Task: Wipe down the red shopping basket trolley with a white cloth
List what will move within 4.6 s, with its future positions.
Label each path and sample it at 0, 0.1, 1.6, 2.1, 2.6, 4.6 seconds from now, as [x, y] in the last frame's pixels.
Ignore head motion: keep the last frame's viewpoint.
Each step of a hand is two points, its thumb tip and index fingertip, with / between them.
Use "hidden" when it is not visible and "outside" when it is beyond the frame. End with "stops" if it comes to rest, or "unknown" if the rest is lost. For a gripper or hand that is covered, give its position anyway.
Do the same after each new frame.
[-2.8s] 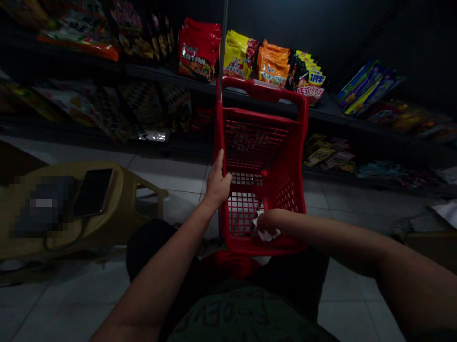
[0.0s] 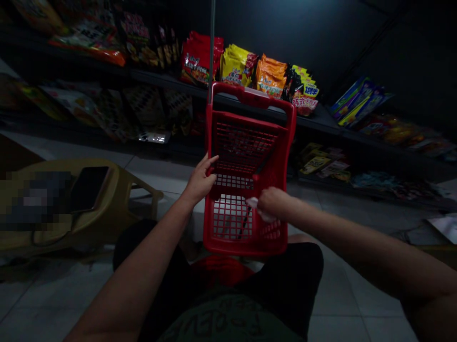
red shopping basket trolley: [247, 176] [247, 177] [240, 181] [240, 181] [240, 184] [251, 188]
white cloth: [261, 209] [266, 182] [255, 239] [251, 218] [261, 197] [235, 217]
left hand: [212, 177]/[219, 158] [211, 176]/[220, 159] [207, 180]/[219, 171] [207, 178]/[218, 170] [204, 178]/[215, 168] [231, 231]/[238, 209]
right hand: [265, 204]/[264, 205] [269, 182]/[270, 182] [245, 226]/[246, 222] [243, 214]/[245, 213] [263, 209]/[259, 208] unknown

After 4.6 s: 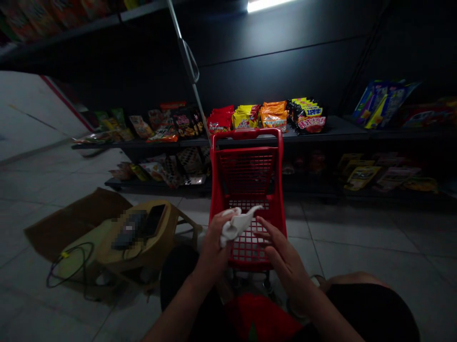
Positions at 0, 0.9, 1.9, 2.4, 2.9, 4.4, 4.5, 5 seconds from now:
red shopping basket trolley: [248, 199] [250, 203] [262, 212] [258, 212] [261, 220] [266, 211] [267, 211] [266, 196]
white cloth: [237, 224] [222, 234] [227, 181] [224, 170] [230, 183] [223, 241] [224, 239] [223, 209]
left hand: [235, 237]/[239, 217] [219, 231]/[220, 217] [229, 186]/[235, 176] [229, 176]/[231, 162] [229, 186]/[233, 168] [223, 257]/[232, 233] [223, 254]/[233, 232] [219, 210]/[224, 193]

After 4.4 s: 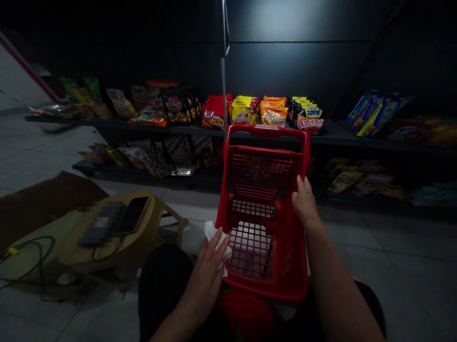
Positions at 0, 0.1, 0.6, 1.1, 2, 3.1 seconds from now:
red shopping basket trolley: [263, 211] [264, 211] [265, 197] [285, 193] [292, 192] [286, 190]
white cloth: [218, 243] [219, 241] [218, 207] [222, 211] [220, 195] [229, 220]
left hand: [217, 261]/[229, 236] [217, 258]/[230, 235] [214, 208]/[221, 190] [236, 235]/[238, 218] [216, 194]/[217, 180] [232, 231]/[224, 214]
right hand: [297, 193]/[298, 176] [297, 193]/[298, 177] [283, 196]/[278, 190] [291, 200]/[288, 198] [283, 197]/[281, 198] [273, 200]/[274, 201]

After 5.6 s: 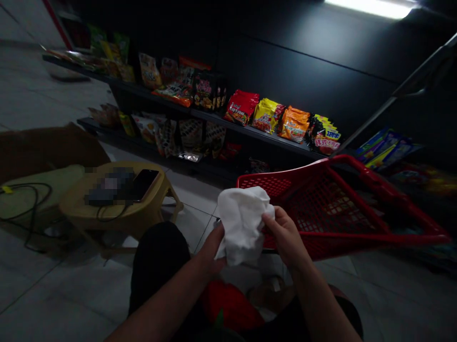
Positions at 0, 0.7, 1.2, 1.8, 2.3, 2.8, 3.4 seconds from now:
red shopping basket trolley: [321, 209] [321, 209] [321, 209] [321, 209] [321, 209] [297, 207] [306, 216]
white cloth: [243, 223] [271, 227] [275, 218] [268, 206] [237, 227] [213, 221] [229, 203]
right hand: [266, 215]/[263, 211] [318, 212]/[312, 207] [300, 212]/[300, 204] [274, 220]/[272, 213] [249, 227]/[248, 208] [249, 230]/[255, 236] [275, 242]/[279, 245]

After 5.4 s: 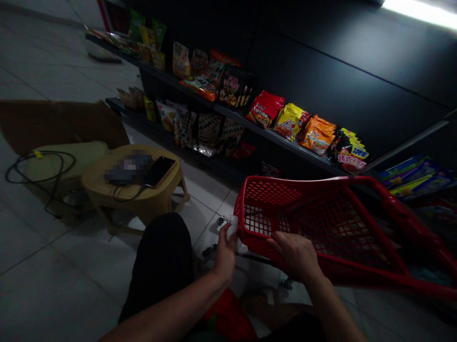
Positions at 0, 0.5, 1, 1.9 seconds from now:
red shopping basket trolley: [328, 231] [331, 224] [332, 225] [320, 216]
white cloth: [234, 231] [234, 229] [233, 209] [285, 230]
left hand: [233, 233]/[231, 223] [235, 228]/[235, 220] [235, 212]/[233, 198] [267, 237]/[285, 236]
right hand: [270, 239]/[277, 244] [263, 218]/[270, 224] [274, 213]/[271, 203] [322, 232]/[318, 227]

